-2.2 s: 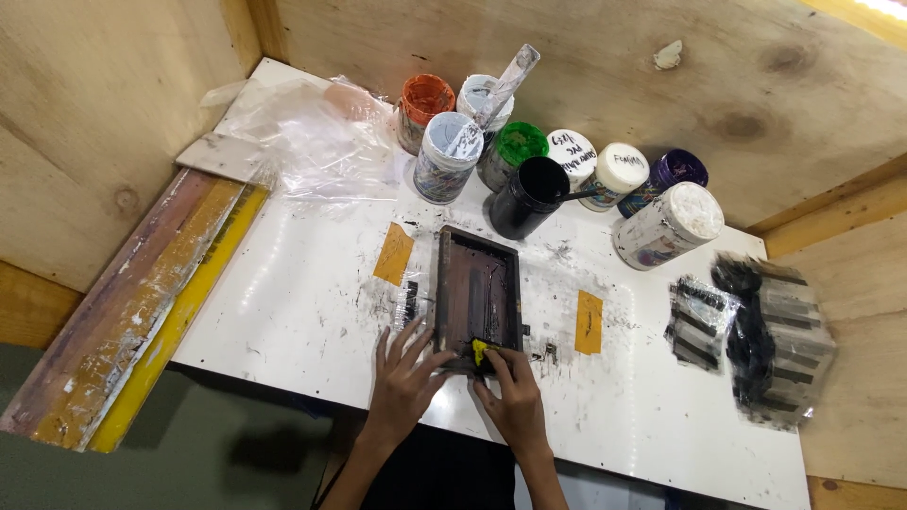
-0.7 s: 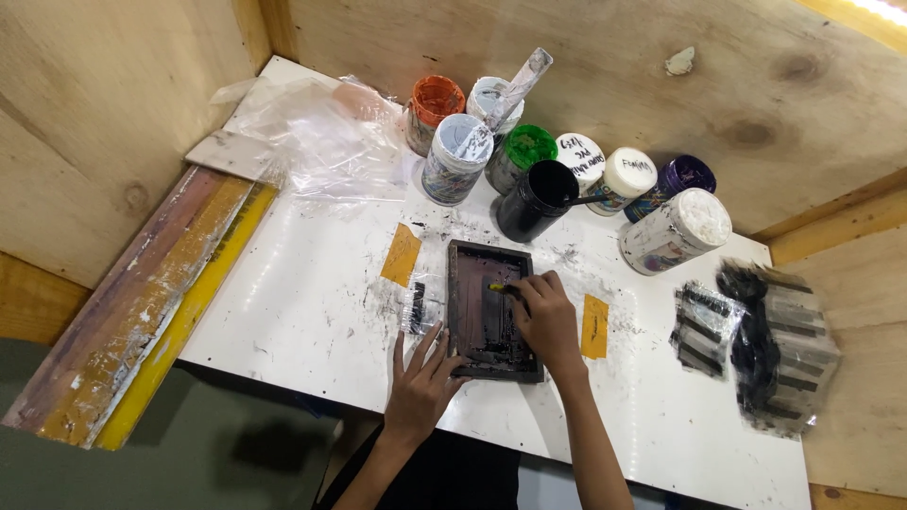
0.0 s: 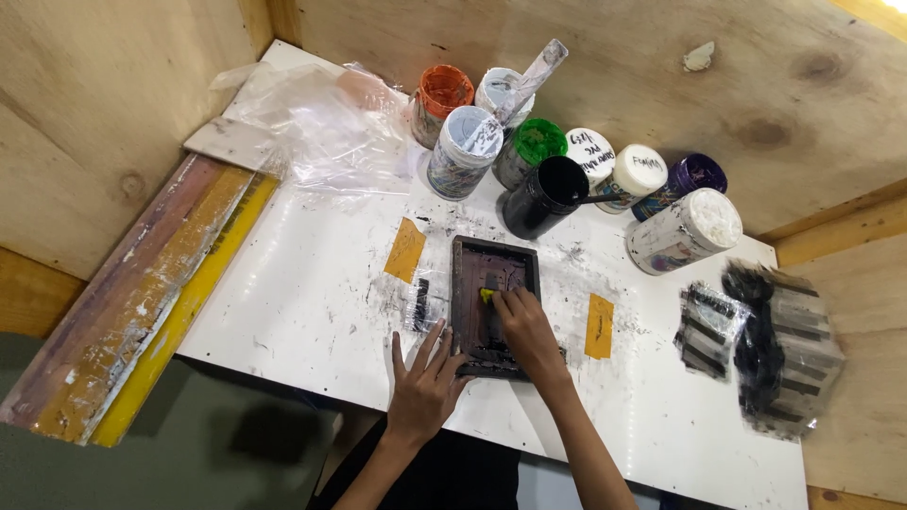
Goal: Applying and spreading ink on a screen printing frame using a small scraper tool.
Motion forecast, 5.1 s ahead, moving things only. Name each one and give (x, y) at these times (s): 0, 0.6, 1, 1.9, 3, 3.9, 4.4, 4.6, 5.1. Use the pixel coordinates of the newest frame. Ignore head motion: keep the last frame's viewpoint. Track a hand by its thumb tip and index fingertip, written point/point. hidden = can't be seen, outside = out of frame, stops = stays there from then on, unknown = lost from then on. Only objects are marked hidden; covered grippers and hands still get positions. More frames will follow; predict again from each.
dark wooden screen printing frame: (496, 307) (495, 309) (493, 310) (493, 308) (496, 308) (496, 309) (500, 306) (519, 302) (517, 309)
small yellow scraper: (488, 295) (488, 347) (499, 347) (494, 338) (513, 270) (494, 356) (501, 356) (528, 357) (538, 376)
left hand: (469, 376)/(464, 358) (467, 379)/(462, 358) (466, 381)/(463, 358) (476, 384)/(461, 360) (471, 381)/(465, 358) (466, 379)/(460, 356) (438, 358)/(399, 323) (437, 359)/(414, 336) (400, 381)/(373, 337)
right hand: (507, 311)/(495, 292) (521, 363)/(496, 343) (515, 350)/(505, 334) (506, 336)/(501, 317) (524, 272)/(527, 261) (491, 382)/(500, 361) (496, 383)/(511, 362) (520, 379)/(543, 361) (530, 398)/(557, 383)

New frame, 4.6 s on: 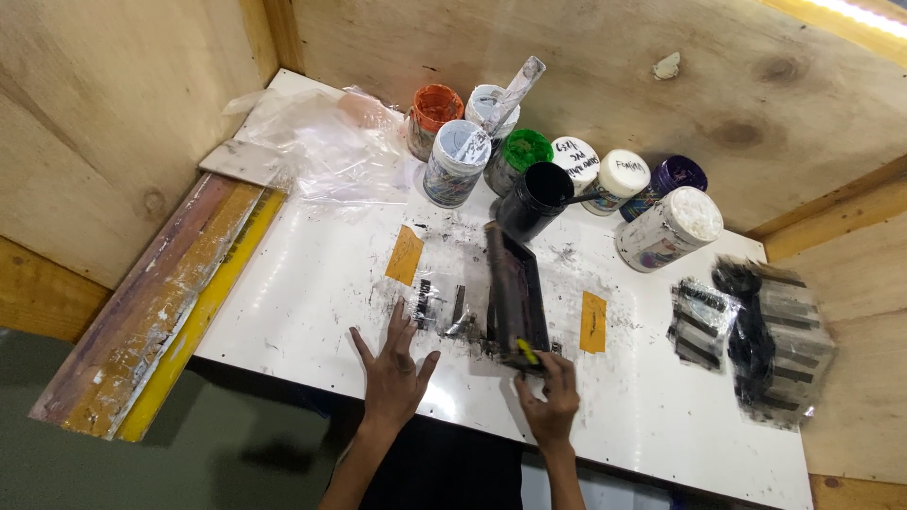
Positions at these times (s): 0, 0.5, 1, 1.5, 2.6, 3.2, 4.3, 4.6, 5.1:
dark wooden screen printing frame: (516, 300) (514, 306) (315, 275) (290, 277) stops
small yellow scraper: (526, 351) (536, 368) (315, 318) (279, 327) stops
clear plastic sheet printed with black stripes: (456, 309) (456, 309) (456, 309) (456, 309) (602, 289) (720, 325) (717, 317) (711, 317) (710, 316)
left hand: (439, 352)/(417, 329) (404, 371)/(378, 332) (247, 412)/(225, 406) (254, 430)/(239, 427) (420, 345)/(418, 331) (415, 346)/(413, 333) stops
right hand: (520, 373)/(540, 353) (529, 390)/(553, 372) (318, 345)/(318, 318) (301, 359)/(309, 324) (633, 293)/(643, 289) (739, 344)/(752, 345) (733, 342)/(742, 344) (722, 343)/(737, 346) (722, 344)/(736, 350)

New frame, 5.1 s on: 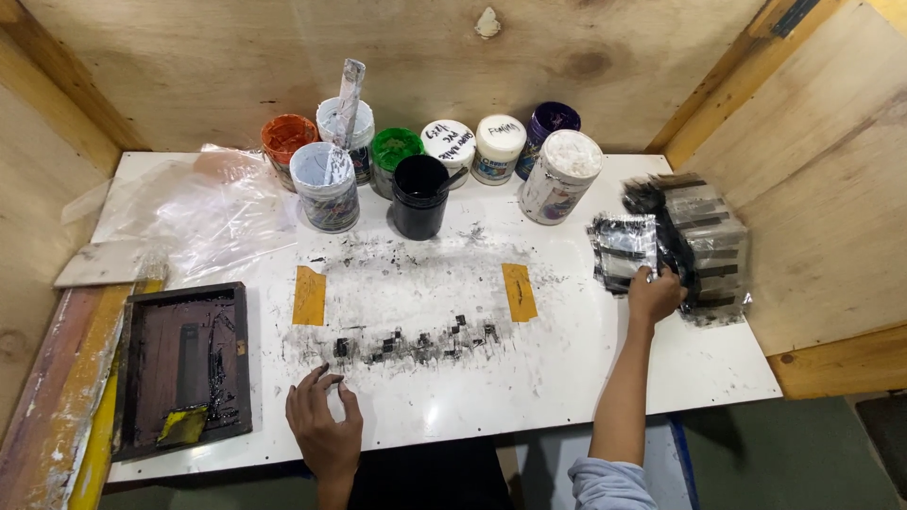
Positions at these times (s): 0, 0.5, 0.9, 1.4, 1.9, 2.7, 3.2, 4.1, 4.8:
clear plastic sheet printed with black stripes: (625, 246) (625, 248) (625, 249) (635, 242) (681, 229) (629, 247) (635, 259) (625, 252) (629, 253)
flat pack of clear plastic sheets: (109, 264) (109, 264) (109, 264) (109, 264) (109, 264) (109, 264) (109, 264) (87, 267) (86, 270)
left hand: (340, 388)/(335, 381) (339, 388)/(336, 380) (340, 388)/(335, 381) (340, 388)/(337, 380) (340, 388)/(336, 380) (339, 388)/(336, 381) (349, 390)/(345, 387) (175, 259)/(165, 255) (132, 265)/(136, 263)
right hand: (649, 267)/(664, 267) (656, 267)/(663, 282) (658, 273)/(665, 278) (673, 272)/(677, 264) (702, 276)/(711, 272) (664, 277)/(669, 270) (670, 283)/(685, 278) (663, 274)/(670, 266) (669, 283)/(677, 272)

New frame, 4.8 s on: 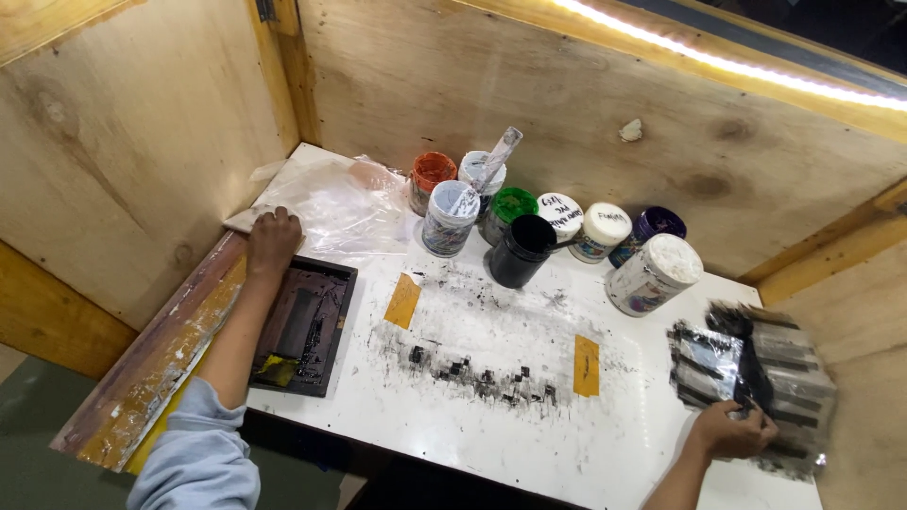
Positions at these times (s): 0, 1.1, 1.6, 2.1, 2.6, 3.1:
flat pack of clear plastic sheets: (252, 220) (250, 237) (239, 238) (198, 220) (224, 239) (255, 237)
left hand: (281, 228)/(284, 227) (246, 232)/(233, 231) (224, 239)/(207, 229) (176, 226)/(166, 215) (169, 179)/(151, 163) (230, 190)/(256, 170)
right hand: (740, 412)/(752, 405) (735, 418)/(736, 420) (723, 425)/(719, 425) (716, 434)/(711, 433) (706, 436)/(700, 436) (696, 427)/(691, 425)

